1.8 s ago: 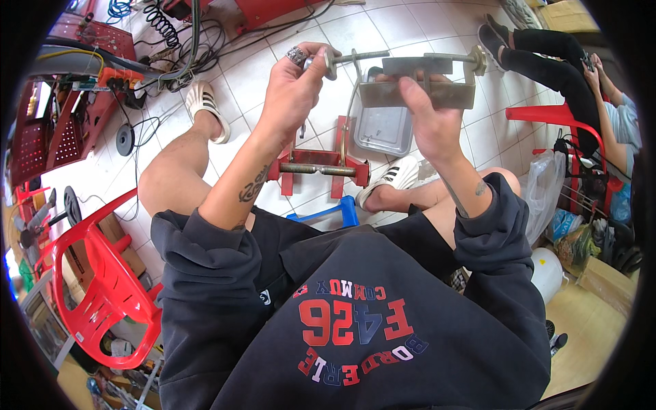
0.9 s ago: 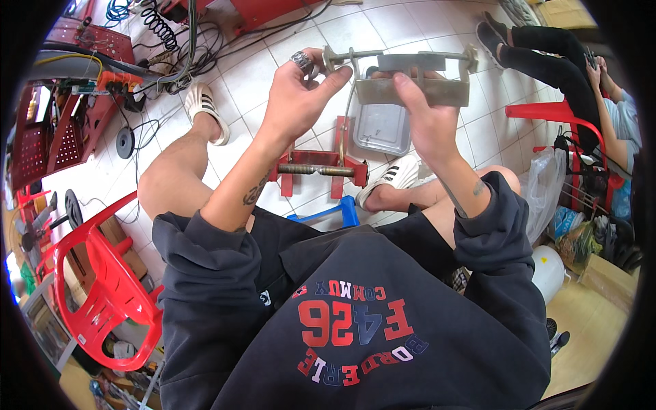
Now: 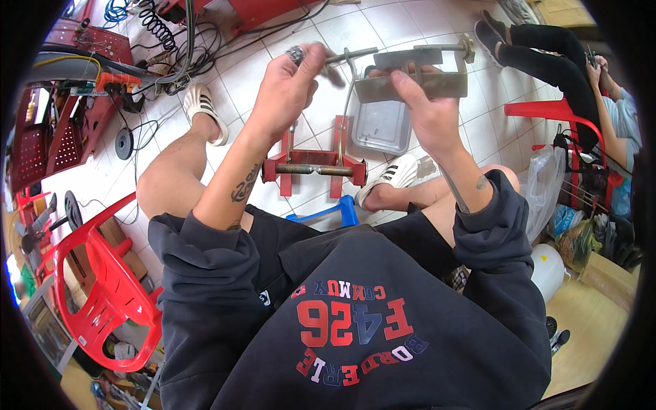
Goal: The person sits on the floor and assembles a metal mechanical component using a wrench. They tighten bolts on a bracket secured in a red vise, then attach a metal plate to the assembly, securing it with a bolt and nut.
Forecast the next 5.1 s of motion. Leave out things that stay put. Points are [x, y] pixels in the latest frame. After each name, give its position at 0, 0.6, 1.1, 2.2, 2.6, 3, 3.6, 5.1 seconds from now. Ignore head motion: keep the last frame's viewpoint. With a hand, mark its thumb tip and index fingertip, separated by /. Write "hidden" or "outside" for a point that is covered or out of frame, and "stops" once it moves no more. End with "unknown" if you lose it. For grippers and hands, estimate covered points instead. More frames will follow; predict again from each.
long bolt with knob head: [342, 57] [334, 73] [335, 66] [335, 66] [334, 75] [335, 67] [341, 58] [339, 61]
left hand: [319, 42]/[337, 62] [318, 43]/[336, 72] [330, 53]/[310, 42] [324, 53]/[323, 59] [319, 52]/[324, 61] [312, 62]/[306, 62] [334, 56]/[325, 80] [316, 46]/[319, 59]

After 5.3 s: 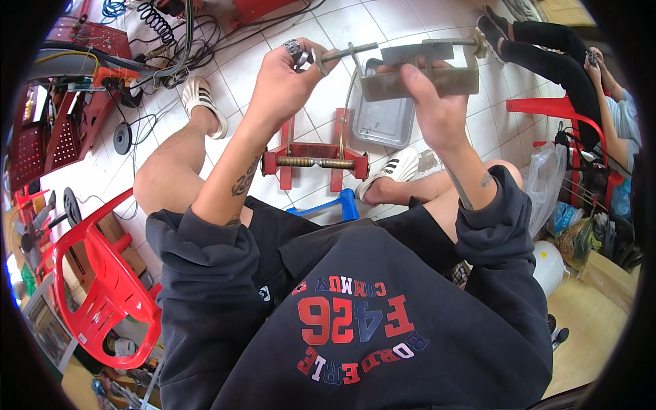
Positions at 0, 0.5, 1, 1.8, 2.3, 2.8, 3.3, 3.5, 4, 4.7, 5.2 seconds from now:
metal bracket jig with plate: [420, 75] [417, 73] [417, 70] [417, 70] [415, 72] [413, 62] [417, 73] [415, 64] [416, 76] [415, 76] [418, 63]
long bolt with knob head: [339, 54] [337, 57] [337, 55] [337, 53] [335, 59] [340, 47] [335, 67] [335, 50] [328, 71] [332, 70] [335, 40]
left hand: [335, 57]/[328, 64] [323, 42]/[313, 37] [339, 57]/[326, 47] [331, 50]/[327, 53] [324, 39]/[313, 44] [329, 48]/[300, 20] [340, 64]/[322, 44] [338, 60]/[306, 24] [326, 53]/[326, 54] [337, 45]/[327, 41] [334, 53]/[331, 45]
right hand: [403, 70]/[393, 63] [400, 68]/[391, 63] [405, 62]/[395, 54] [407, 60]/[397, 54] [403, 65]/[392, 55] [404, 55]/[396, 46] [408, 68]/[398, 54] [404, 55]/[398, 47] [400, 73]/[392, 65] [399, 71]/[393, 65] [408, 54]/[401, 49]

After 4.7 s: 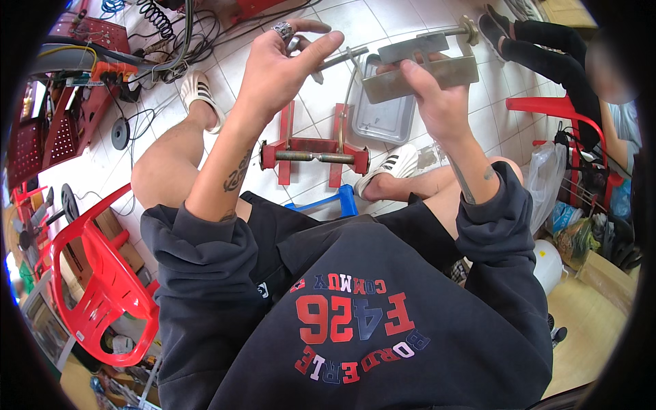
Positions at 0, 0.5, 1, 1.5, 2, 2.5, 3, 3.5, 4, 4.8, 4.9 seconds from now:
metal bracket jig with plate: [419, 70] [423, 57] [419, 73] [423, 64] [424, 62] [426, 55] [430, 58] stops
long bolt with knob head: [334, 61] [338, 32] [330, 62] [333, 48] [334, 40] [339, 36] [340, 41] [340, 42] [346, 34] [339, 37] [337, 40]
left hand: [341, 36]/[330, 33] [337, 44]/[334, 37] [310, 28]/[330, 45] [320, 30]/[334, 42] [316, 32]/[325, 27] [319, 34]/[327, 35] [320, 22]/[332, 47] [321, 30]/[333, 39] [334, 31]/[337, 26] [322, 30]/[327, 28] [319, 33]/[325, 38]
right hand: [403, 64]/[396, 58] [413, 46]/[405, 42] [391, 83]/[394, 64] [399, 72]/[400, 67] [406, 60]/[403, 58] [408, 50]/[404, 50] [410, 55]/[406, 53] [413, 59]/[409, 58] [422, 55]/[413, 44] [414, 56]/[409, 54] [414, 56]/[406, 54]

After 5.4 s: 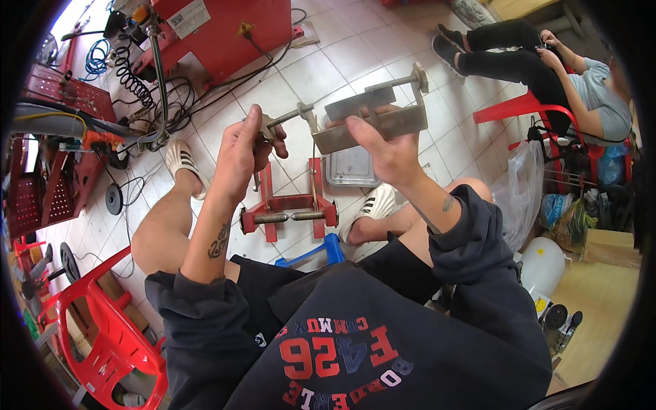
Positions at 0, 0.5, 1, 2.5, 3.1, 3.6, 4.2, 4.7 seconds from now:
metal bracket jig with plate: [368, 120] [368, 119] [369, 118] [330, 144] [306, 131] [255, 95] [261, 99] [270, 104]
long bolt with knob head: [282, 119] [281, 115] [280, 116] [288, 209] [282, 197] [282, 151] [279, 151] [287, 162]
small steel wrench: [255, 180] [258, 176] [258, 177] [271, 202] [265, 187] [251, 165] [251, 168] [253, 174]
left hand: [261, 112]/[281, 124] [253, 109]/[274, 108] [265, 114]/[277, 116] [309, 138]/[314, 147] [295, 129]/[298, 140] [238, 102]/[230, 118] [245, 106]/[256, 111] [255, 105]/[260, 119]
right hand: [348, 122]/[345, 123] [349, 119]/[347, 121] [349, 117]/[345, 118] [315, 135]/[307, 134] [302, 106]/[298, 120] [306, 115]/[266, 151] [282, 154]/[276, 153] [288, 164]/[275, 154]

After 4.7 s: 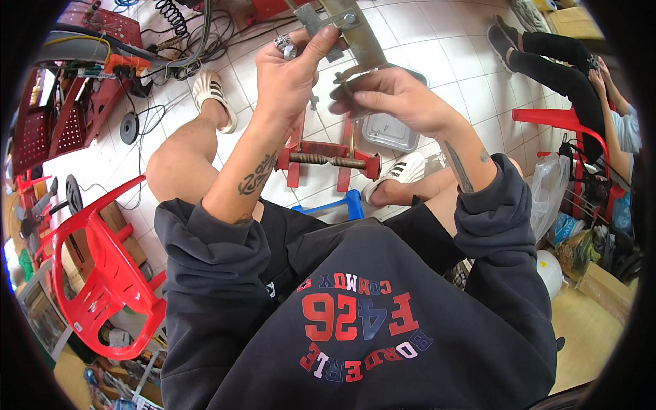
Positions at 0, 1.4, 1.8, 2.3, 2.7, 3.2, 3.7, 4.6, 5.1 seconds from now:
metal bracket jig with plate: [350, 31] [358, 40] [362, 45] [365, 48] [357, 42] [360, 43] [351, 40] [362, 54] [368, 52]
long bolt with knob head: [348, 97] [350, 105] [351, 105] [353, 117] [352, 117] [355, 108] [356, 112] [356, 122] [359, 106]
small steel wrench: [313, 99] [316, 108] [319, 110] [319, 113] [315, 108] [319, 110] [316, 107] hidden hidden
left hand: [333, 28]/[333, 43] [340, 44]/[343, 51] [343, 44]/[345, 55] [349, 46]/[345, 59] [340, 40]/[340, 55] [345, 45]/[348, 48] [338, 33]/[338, 47] [347, 44]/[348, 51] [354, 45]/[355, 53]
right hand: [352, 99]/[335, 87] [345, 111]/[335, 102] [344, 118]/[338, 103] [348, 119]/[336, 107] [354, 119]/[340, 102] [339, 124]/[350, 117] [349, 97]/[333, 104] [344, 116]/[338, 102] [339, 119]/[354, 115]

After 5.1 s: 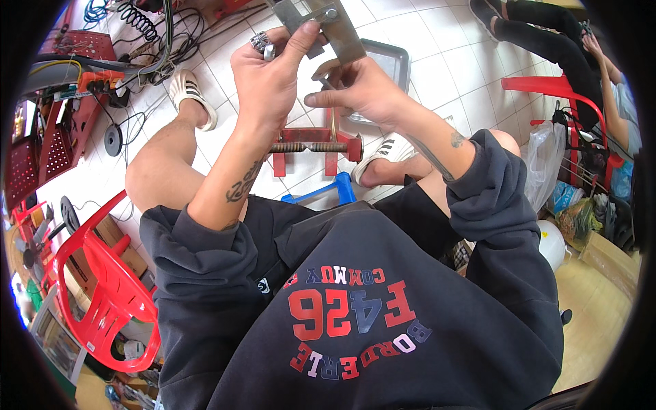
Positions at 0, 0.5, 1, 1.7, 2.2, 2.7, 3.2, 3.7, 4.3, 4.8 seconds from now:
metal bracket jig with plate: [330, 27] [309, 32] [319, 39] [330, 55] [354, 64] [331, 60] [315, 64] [314, 65] [319, 63] [352, 62]
long bolt with knob head: [328, 86] [363, 104] [378, 113] [382, 114] [394, 114] [384, 112] [376, 101] [380, 108] [361, 110] [362, 106]
small steel wrench: hidden [275, 103] [275, 117] [281, 108] hidden hidden hidden hidden hidden hidden
left hand: [312, 22]/[316, 30] [286, 25]/[291, 35] [289, 28]/[296, 40] [302, 31]/[305, 41] [338, 49]/[336, 56] [321, 39]/[319, 39] [307, 33]/[314, 38] [309, 35]/[312, 44] [311, 38]/[312, 47] [325, 67]/[321, 67]
right hand: [309, 103]/[326, 97] [387, 85]/[385, 82] [381, 114]/[383, 109] [397, 113]/[399, 111] [422, 38]/[420, 36] [397, 115]/[400, 114] [387, 99]/[387, 100] [384, 108]/[389, 109] [363, 111]/[369, 102] [401, 19]/[396, 26]

